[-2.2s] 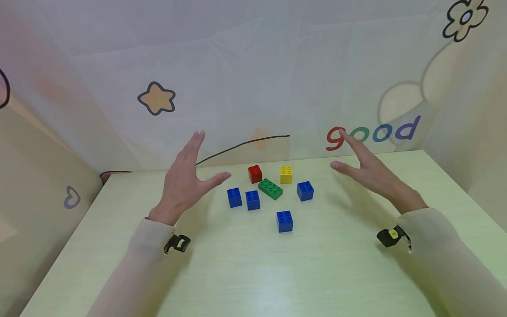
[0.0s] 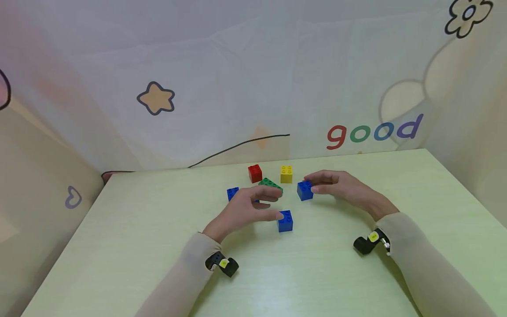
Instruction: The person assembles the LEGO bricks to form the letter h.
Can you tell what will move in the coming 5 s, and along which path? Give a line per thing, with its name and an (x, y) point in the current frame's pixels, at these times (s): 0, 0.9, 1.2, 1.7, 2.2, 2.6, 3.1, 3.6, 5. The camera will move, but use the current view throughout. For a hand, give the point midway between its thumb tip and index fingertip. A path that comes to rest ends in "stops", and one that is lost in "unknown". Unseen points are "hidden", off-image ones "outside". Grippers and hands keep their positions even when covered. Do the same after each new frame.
blue square LEGO brick: (285, 221) (285, 220) (286, 220) (286, 216) (287, 197) (291, 178) (298, 172) (305, 175) (307, 178)
left hand: (282, 201) (285, 212) (285, 213) (285, 209) (286, 191) (290, 174) (296, 168) (303, 171) (306, 175)

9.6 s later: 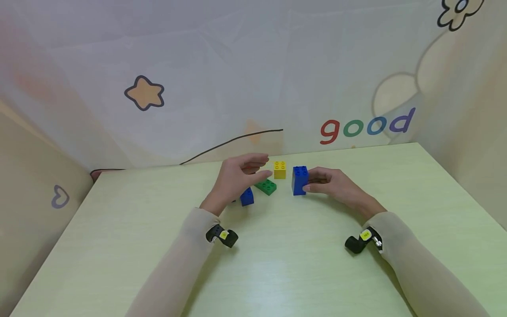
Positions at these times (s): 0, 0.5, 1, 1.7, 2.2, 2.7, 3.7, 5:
left hand: (270, 164) (243, 167) (225, 174) (227, 185) (229, 189) stops
right hand: (303, 180) (303, 180) (303, 180) (303, 180) (303, 180) (303, 179) (302, 154) (247, 179)

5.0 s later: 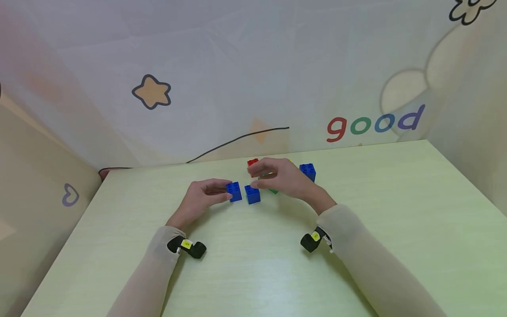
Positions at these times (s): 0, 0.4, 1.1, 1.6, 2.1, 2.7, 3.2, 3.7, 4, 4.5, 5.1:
blue square LEGO brick: (253, 195) (253, 195) (252, 194) (248, 184) (233, 179) stops
right hand: (253, 177) (254, 183) (256, 187) (252, 178) (239, 175) stops

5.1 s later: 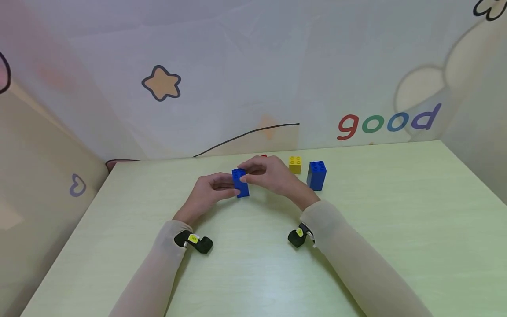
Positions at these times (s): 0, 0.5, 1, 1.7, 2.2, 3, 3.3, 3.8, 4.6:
blue square LEGO brick: (317, 170) (317, 170) (317, 170) (317, 170) (317, 170) (317, 170) (317, 170) (317, 172) (309, 177)
blue square LEGO brick: (316, 184) (316, 184) (316, 184) (316, 184) (316, 184) (316, 184) (316, 184) (314, 185) (307, 192)
blue square LEGO brick: (239, 178) (240, 178) (240, 177) (240, 177) (239, 176) (239, 176) (240, 176) (240, 177) (249, 181)
right hand: (244, 173) (244, 173) (248, 169) (269, 157) (293, 152) (318, 157) (321, 167) (319, 174) (311, 180)

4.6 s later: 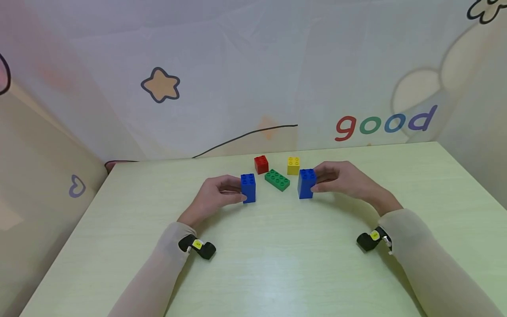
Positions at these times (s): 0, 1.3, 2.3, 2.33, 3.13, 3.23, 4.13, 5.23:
blue square LEGO brick: (307, 178) (296, 185) (289, 188) stops
blue square LEGO brick: (306, 192) (296, 200) (288, 203) stops
blue square LEGO brick: (250, 196) (264, 202) (268, 203) stops
blue square LEGO brick: (248, 182) (262, 189) (266, 190) stops
left hand: (248, 189) (261, 194) (265, 196) stops
right hand: (310, 180) (299, 187) (292, 190) (292, 190) (291, 190) (291, 190) (294, 183) (287, 174)

